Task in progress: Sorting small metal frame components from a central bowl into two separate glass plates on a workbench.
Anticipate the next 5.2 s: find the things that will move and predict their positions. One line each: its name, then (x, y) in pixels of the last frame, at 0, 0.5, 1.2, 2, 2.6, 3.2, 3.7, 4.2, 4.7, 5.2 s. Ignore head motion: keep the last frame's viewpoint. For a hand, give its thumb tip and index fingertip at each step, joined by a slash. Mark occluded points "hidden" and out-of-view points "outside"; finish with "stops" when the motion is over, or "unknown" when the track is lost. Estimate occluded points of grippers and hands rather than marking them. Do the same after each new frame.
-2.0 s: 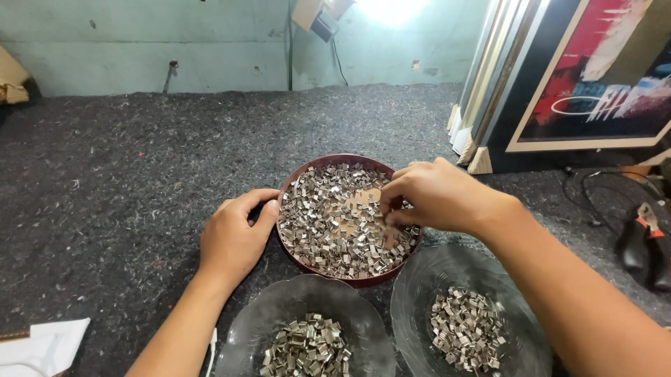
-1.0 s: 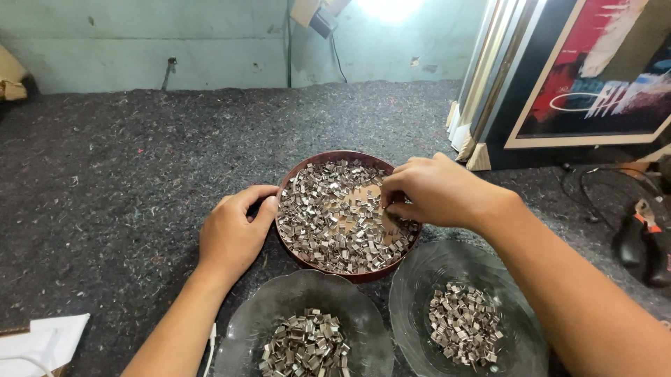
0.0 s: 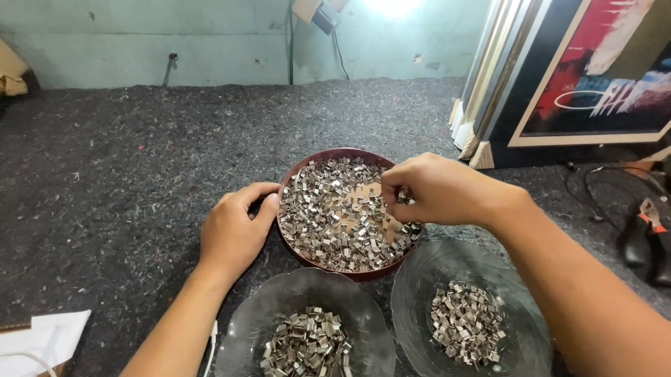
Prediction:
small bunch of metal clips: hidden hidden (394, 216) (378, 211) (381, 207) (390, 206) hidden hidden hidden hidden
right hand: (395, 215)/(399, 210) (393, 220)/(400, 215) (396, 212)/(392, 214) (383, 217)/(382, 214) (387, 209)/(391, 205) (399, 213)/(397, 213) (490, 253)/(474, 253) (378, 242)/(367, 245) (382, 212)/(378, 210) (370, 197)/(383, 196)

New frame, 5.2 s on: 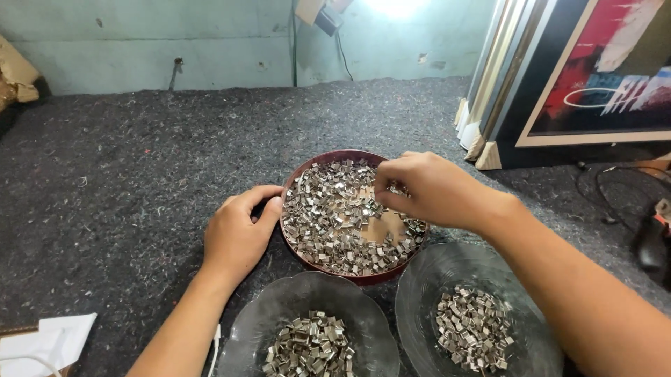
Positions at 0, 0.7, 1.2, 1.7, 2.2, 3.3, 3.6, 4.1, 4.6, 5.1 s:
small bunch of metal clips: hidden (383, 202) (387, 209) (387, 223) (415, 211) hidden hidden hidden hidden hidden
small bunch of metal clips: hidden hidden hidden hidden hidden hidden (358, 247) (356, 239) (356, 237) (361, 232)
right hand: (374, 198)/(387, 197) (388, 197)/(385, 196) (390, 212)/(397, 209) (388, 230)/(389, 225) (422, 218)/(421, 217) (388, 198)/(376, 200) (359, 254)/(367, 246) (358, 237)/(356, 240) (359, 242)/(366, 232) (369, 232)/(368, 234)

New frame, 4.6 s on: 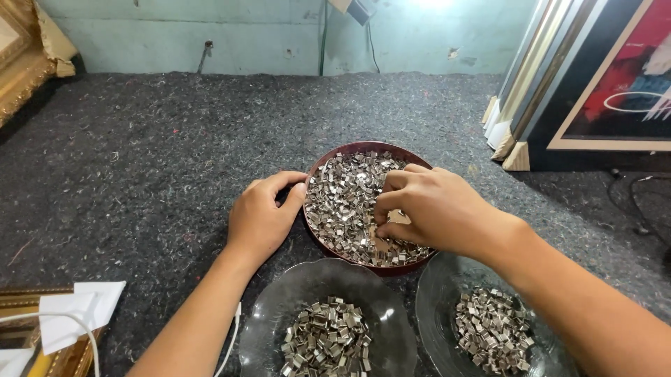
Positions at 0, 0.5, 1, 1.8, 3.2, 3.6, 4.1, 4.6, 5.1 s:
small bunch of metal clips: (377, 228) (383, 224) (385, 221) (379, 211) (430, 203) hidden hidden hidden hidden
small bunch of metal clips: hidden hidden hidden hidden hidden hidden hidden (386, 216) (378, 231)
right hand: (381, 233)/(388, 224) (391, 225)/(390, 226) (390, 227)/(395, 217) (384, 216)/(385, 211) (436, 206)/(425, 204) (507, 224)/(477, 220) (402, 222)/(399, 225) (390, 219)/(399, 211) (386, 234)/(386, 236)

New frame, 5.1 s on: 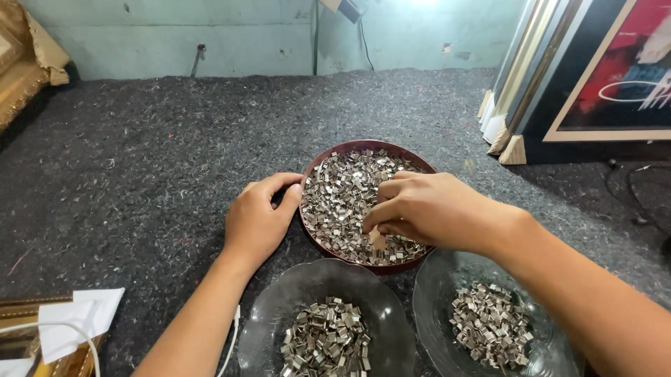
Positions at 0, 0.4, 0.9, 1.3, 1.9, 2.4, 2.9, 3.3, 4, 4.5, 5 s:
small bunch of metal clips: (372, 229) (373, 224) (377, 224) (476, 236) hidden hidden hidden hidden hidden hidden hidden
right hand: (380, 232)/(381, 235) (374, 225)/(380, 226) (380, 229)/(387, 225) (483, 241)/(472, 249) (400, 233)/(387, 242) (380, 234)/(385, 226) (375, 245)/(379, 242) (383, 238)/(377, 239) (379, 235)/(387, 235) (377, 242)/(384, 243) (500, 242)/(463, 232)

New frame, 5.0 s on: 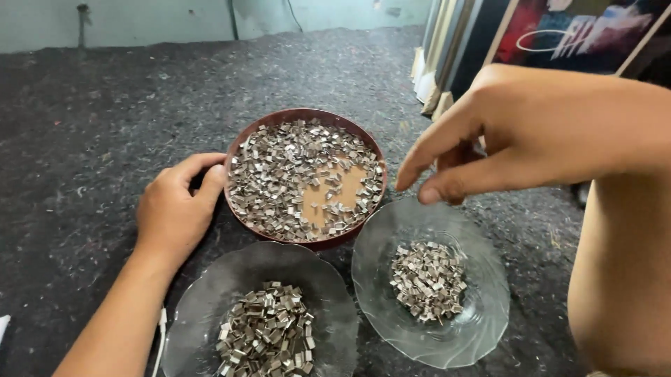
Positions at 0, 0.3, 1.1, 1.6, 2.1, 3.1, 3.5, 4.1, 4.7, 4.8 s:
small bunch of metal clips: hidden hidden (309, 202) (310, 190) (313, 187) (417, 219) hidden hidden hidden hidden
small bunch of metal clips: hidden hidden hidden hidden hidden hidden hidden (326, 173) (363, 198) (377, 204)
right hand: (424, 200)/(391, 194) (342, 168)/(330, 173) (316, 206)/(316, 202) (313, 192)/(318, 192) (315, 194)/(315, 194) (429, 225)/(419, 225) (354, 162)/(344, 165) (329, 179)/(334, 175) (367, 198)/(337, 198) (383, 201)/(346, 202)

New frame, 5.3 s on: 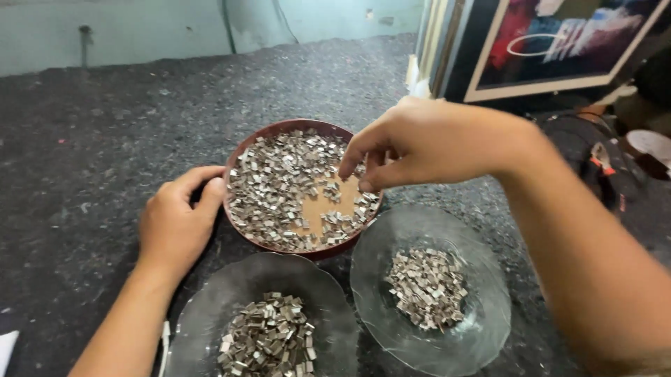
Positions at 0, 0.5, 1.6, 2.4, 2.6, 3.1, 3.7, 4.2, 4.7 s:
small bunch of metal clips: hidden (328, 191) (335, 178) (362, 195) (389, 206) (409, 214) hidden hidden hidden
right hand: (362, 190)/(342, 180) (333, 191)/(335, 190) (344, 182)/(339, 178) (368, 198)/(375, 198) (404, 204)/(384, 212) (420, 219)/(394, 229) (363, 172)/(353, 169) (337, 193)/(340, 184) (344, 189)/(346, 180)

